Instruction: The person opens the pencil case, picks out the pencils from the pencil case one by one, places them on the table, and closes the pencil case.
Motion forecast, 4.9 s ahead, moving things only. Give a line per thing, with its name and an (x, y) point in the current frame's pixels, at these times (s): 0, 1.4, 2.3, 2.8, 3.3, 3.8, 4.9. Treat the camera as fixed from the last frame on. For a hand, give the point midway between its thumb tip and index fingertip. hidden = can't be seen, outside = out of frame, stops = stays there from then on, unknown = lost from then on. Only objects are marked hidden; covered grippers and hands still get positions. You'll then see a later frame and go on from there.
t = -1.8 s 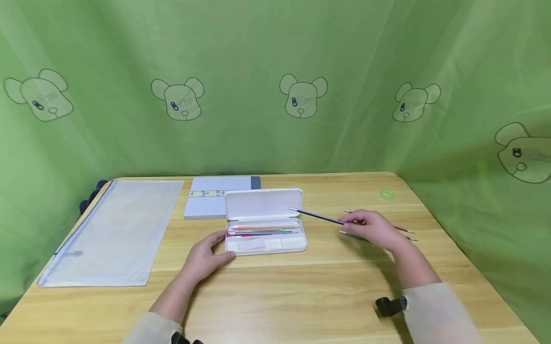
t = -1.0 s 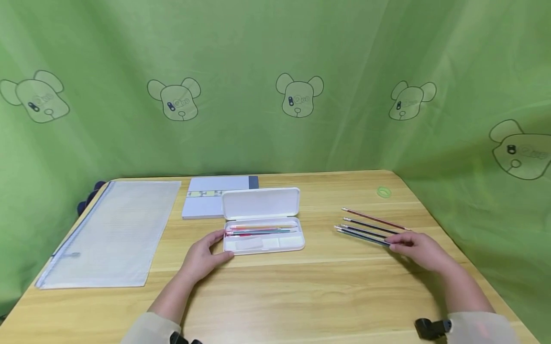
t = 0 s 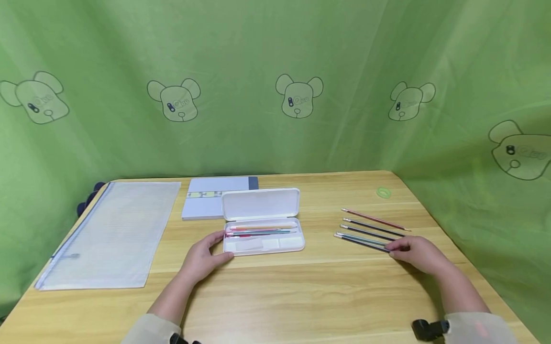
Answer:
yellow pencil: (263, 227) (263, 227) (263, 227) (263, 228) (263, 226) (266, 223) (344, 227)
right hand: (398, 251) (311, 223) (295, 224) (294, 226) (296, 224) (303, 222) (377, 232)

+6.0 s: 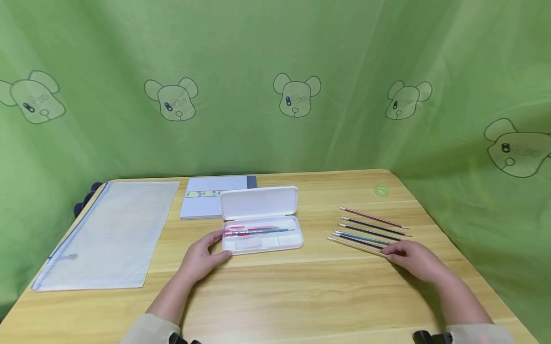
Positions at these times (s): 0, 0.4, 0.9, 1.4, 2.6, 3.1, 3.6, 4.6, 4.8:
teal pencil: (262, 231) (262, 231) (262, 231) (262, 231) (262, 231) (262, 228) (262, 228) (307, 223) (323, 225)
right hand: (395, 254) (395, 254) (369, 239) (326, 224) (295, 228) (294, 225) (296, 226) (342, 226) (356, 229)

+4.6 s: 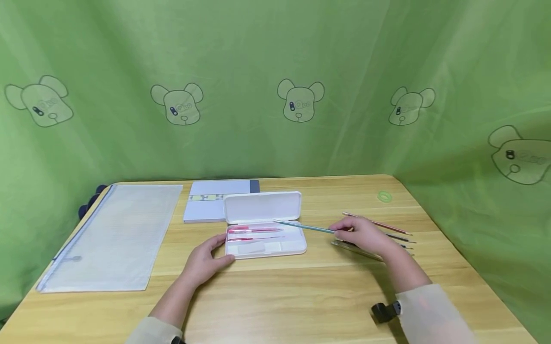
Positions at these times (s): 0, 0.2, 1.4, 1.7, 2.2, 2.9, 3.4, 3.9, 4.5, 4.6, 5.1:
teal pencil: (311, 227) (326, 230) (363, 258) (365, 259) (365, 261) (346, 257) stops
right hand: (344, 231) (359, 234) (398, 265) (398, 268) (398, 267) (355, 230) (323, 202) (311, 192) (314, 209) (315, 213) (314, 229)

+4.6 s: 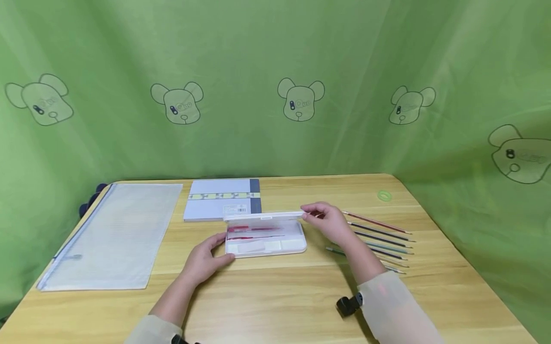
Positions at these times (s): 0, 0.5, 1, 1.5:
right hand: (315, 212) (314, 228) (314, 234) unknown

